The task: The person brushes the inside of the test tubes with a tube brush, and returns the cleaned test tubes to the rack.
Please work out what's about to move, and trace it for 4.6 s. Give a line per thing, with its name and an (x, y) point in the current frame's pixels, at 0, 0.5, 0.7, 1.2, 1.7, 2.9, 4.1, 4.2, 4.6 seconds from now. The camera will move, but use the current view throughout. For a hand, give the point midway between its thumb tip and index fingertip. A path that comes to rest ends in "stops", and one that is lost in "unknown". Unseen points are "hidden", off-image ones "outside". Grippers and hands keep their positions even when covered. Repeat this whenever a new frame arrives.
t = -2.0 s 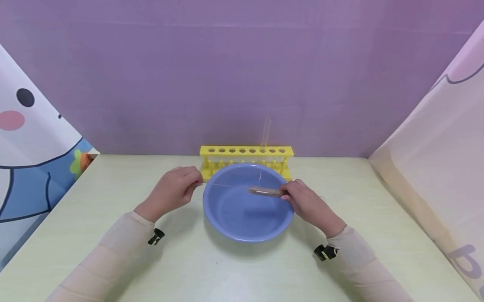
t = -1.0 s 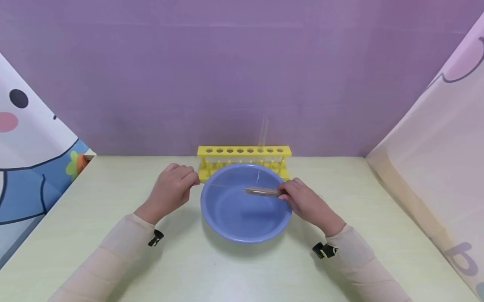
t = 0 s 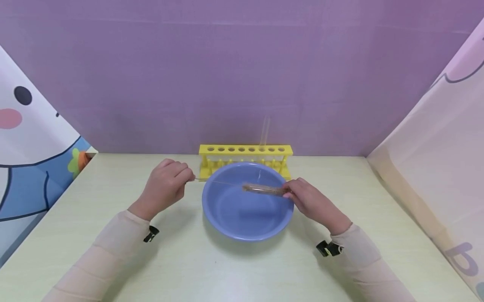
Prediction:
wire tube brush with brown bristles: (240, 186) (239, 186) (237, 185) (234, 184) (230, 183) (227, 182) (220, 182) (220, 182) (215, 179)
clear glass test tube: (278, 192) (281, 192) (283, 193) (285, 192) (288, 193) (292, 193) (295, 194) (296, 195) (300, 194)
left hand: (185, 176) (182, 175) (179, 175) (176, 175) (171, 174) (168, 173) (163, 173) (163, 173) (157, 171)
right hand: (282, 195) (285, 196) (285, 196) (288, 195) (290, 198) (294, 197) (296, 199) (297, 199) (302, 198)

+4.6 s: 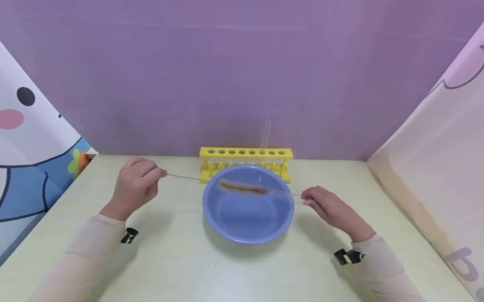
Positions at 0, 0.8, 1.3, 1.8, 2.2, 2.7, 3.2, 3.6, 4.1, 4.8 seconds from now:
clear glass test tube: (300, 198) (304, 198) (303, 197) (301, 196) (298, 196) (295, 198) (294, 198) (293, 199) (291, 201) (288, 202)
left hand: (157, 173) (152, 171) (151, 173) (154, 173) (155, 173) (157, 174) (158, 171) (160, 168) (163, 168) (167, 168)
right hand: (302, 202) (305, 202) (304, 202) (302, 201) (299, 202) (296, 203) (294, 202) (292, 203) (290, 206) (288, 206)

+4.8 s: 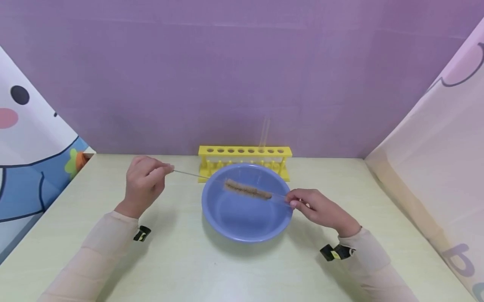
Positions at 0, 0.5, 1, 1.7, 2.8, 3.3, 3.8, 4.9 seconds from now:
wire tube brush with brown bristles: (222, 181) (224, 182) (227, 182) (231, 183) (237, 184) (241, 186) (244, 188) (254, 193)
clear glass test tube: (287, 200) (287, 200) (283, 197) (280, 195) (276, 195) (275, 195) (274, 196) (268, 197)
left hand: (165, 168) (168, 168) (170, 169) (175, 171) (183, 172) (188, 174) (191, 176) (209, 181)
right hand: (287, 205) (286, 205) (284, 202) (280, 202) (278, 200) (277, 200) (275, 201) (269, 201)

